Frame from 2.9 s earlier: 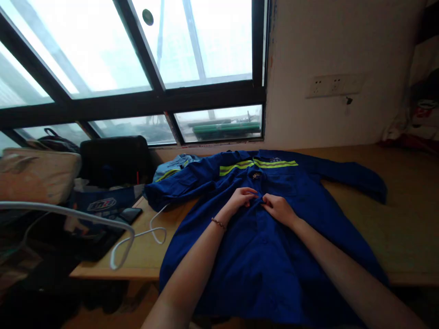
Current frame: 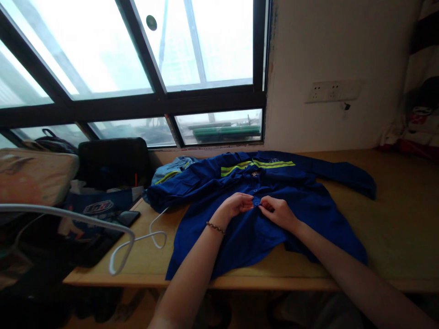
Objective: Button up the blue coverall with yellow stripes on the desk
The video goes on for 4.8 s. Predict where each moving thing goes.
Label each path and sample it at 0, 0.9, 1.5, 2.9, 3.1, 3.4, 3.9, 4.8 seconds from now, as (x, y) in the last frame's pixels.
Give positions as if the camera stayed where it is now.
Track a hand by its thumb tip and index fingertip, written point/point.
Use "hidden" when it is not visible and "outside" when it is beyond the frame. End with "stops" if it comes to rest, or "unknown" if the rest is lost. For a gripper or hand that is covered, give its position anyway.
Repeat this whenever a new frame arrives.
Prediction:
left hand: (254, 199)/(251, 200) (253, 199)/(253, 198) (244, 186)/(254, 197) (257, 206)/(255, 205) (256, 207)/(257, 203) (256, 211)/(258, 204) (258, 210)/(258, 206) (249, 190)/(253, 186)
right hand: (261, 208)/(260, 206) (259, 207)/(257, 208) (261, 212)/(254, 208) (261, 207)/(259, 201) (262, 207)/(257, 206) (260, 207)/(259, 208) (261, 209)/(258, 207) (281, 187)/(277, 185)

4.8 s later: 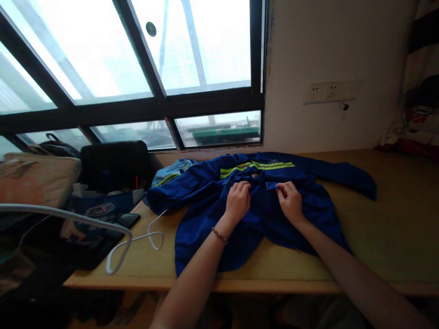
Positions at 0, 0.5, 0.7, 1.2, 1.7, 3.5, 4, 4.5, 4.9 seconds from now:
blue coverall with yellow stripes: (259, 199) (260, 200) (260, 200) (260, 200) (260, 200) (261, 213) (220, 187) (190, 167) (191, 173)
left hand: (247, 192)/(250, 187) (265, 207)/(264, 208) (260, 204)/(259, 206) (257, 198)/(256, 203) (257, 198)/(256, 203) unknown
right hand: (279, 189)/(275, 187) (280, 187)/(279, 184) (274, 191)/(272, 182) (259, 212)/(254, 208) (259, 208)/(258, 210) (259, 211)/(253, 204) (280, 194)/(269, 189) (273, 199)/(263, 200) (271, 201)/(264, 202)

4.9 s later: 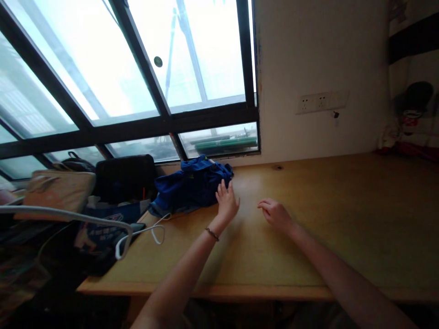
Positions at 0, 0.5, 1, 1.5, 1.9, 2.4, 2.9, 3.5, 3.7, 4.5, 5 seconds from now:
left hand: (238, 198)/(233, 182) (253, 222)/(260, 214) (252, 224)/(258, 218) stops
right hand: (264, 209)/(257, 209) (257, 224)/(251, 226) (253, 230)/(247, 228) stops

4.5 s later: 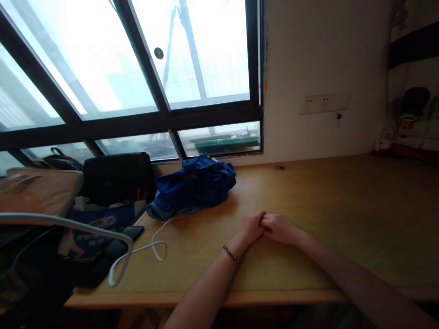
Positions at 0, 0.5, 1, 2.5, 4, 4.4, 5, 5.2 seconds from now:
blue coverall with yellow stripes: (196, 183) (196, 183) (195, 185) (298, 210) (286, 255) (335, 291) (298, 252) (296, 248)
left hand: (263, 224)/(268, 220) (263, 224)/(268, 219) (222, 202)/(217, 197) (259, 204)/(268, 213) unknown
right hand: (265, 230)/(260, 230) (264, 230)/(260, 229) (268, 218)/(262, 215) unknown

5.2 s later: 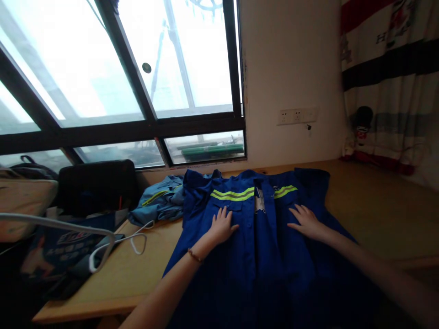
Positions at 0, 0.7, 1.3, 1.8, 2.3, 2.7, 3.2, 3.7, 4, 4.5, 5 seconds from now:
blue coverall with yellow stripes: (264, 242) (261, 248) (258, 238) stops
left hand: (237, 226)/(233, 212) (246, 235)/(240, 221) (249, 207)/(249, 207) (250, 206)/(249, 206) (251, 205)/(250, 207) (246, 201)/(244, 201) (247, 201)/(245, 202) (247, 202)/(247, 203) (246, 202)/(242, 201) (246, 203)/(241, 196) (245, 195)/(242, 187)
right hand: (289, 226)/(289, 212) (271, 212)/(269, 207) (256, 216)/(256, 214) (255, 212)/(254, 209) (259, 195)/(253, 197) (251, 201)/(248, 202) (250, 201)/(246, 201) (249, 205)/(248, 201) (249, 205)/(249, 201) (250, 205)/(249, 199) (256, 218)/(253, 215)

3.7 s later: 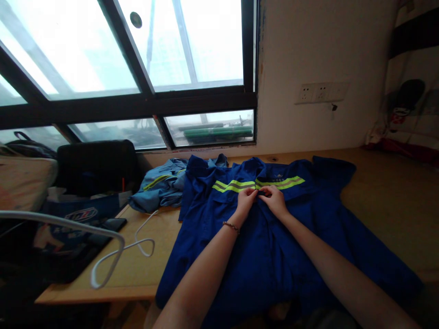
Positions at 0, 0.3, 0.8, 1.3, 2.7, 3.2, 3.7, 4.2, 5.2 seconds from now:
left hand: (259, 191)/(258, 193) (257, 192)/(252, 191) (258, 193)/(252, 185) (255, 183)/(252, 175) (259, 206)/(257, 205) (259, 203)/(257, 205) (259, 204)/(254, 203) (258, 207)/(253, 200) (257, 189)/(252, 181)
right hand: (261, 195)/(260, 191) (260, 195)/(261, 191) (261, 195)/(260, 189) (268, 210)/(265, 206) (263, 203)/(260, 203) (262, 206)/(260, 207) (261, 208)/(261, 206) (260, 209)/(258, 202) (265, 192)/(264, 193)

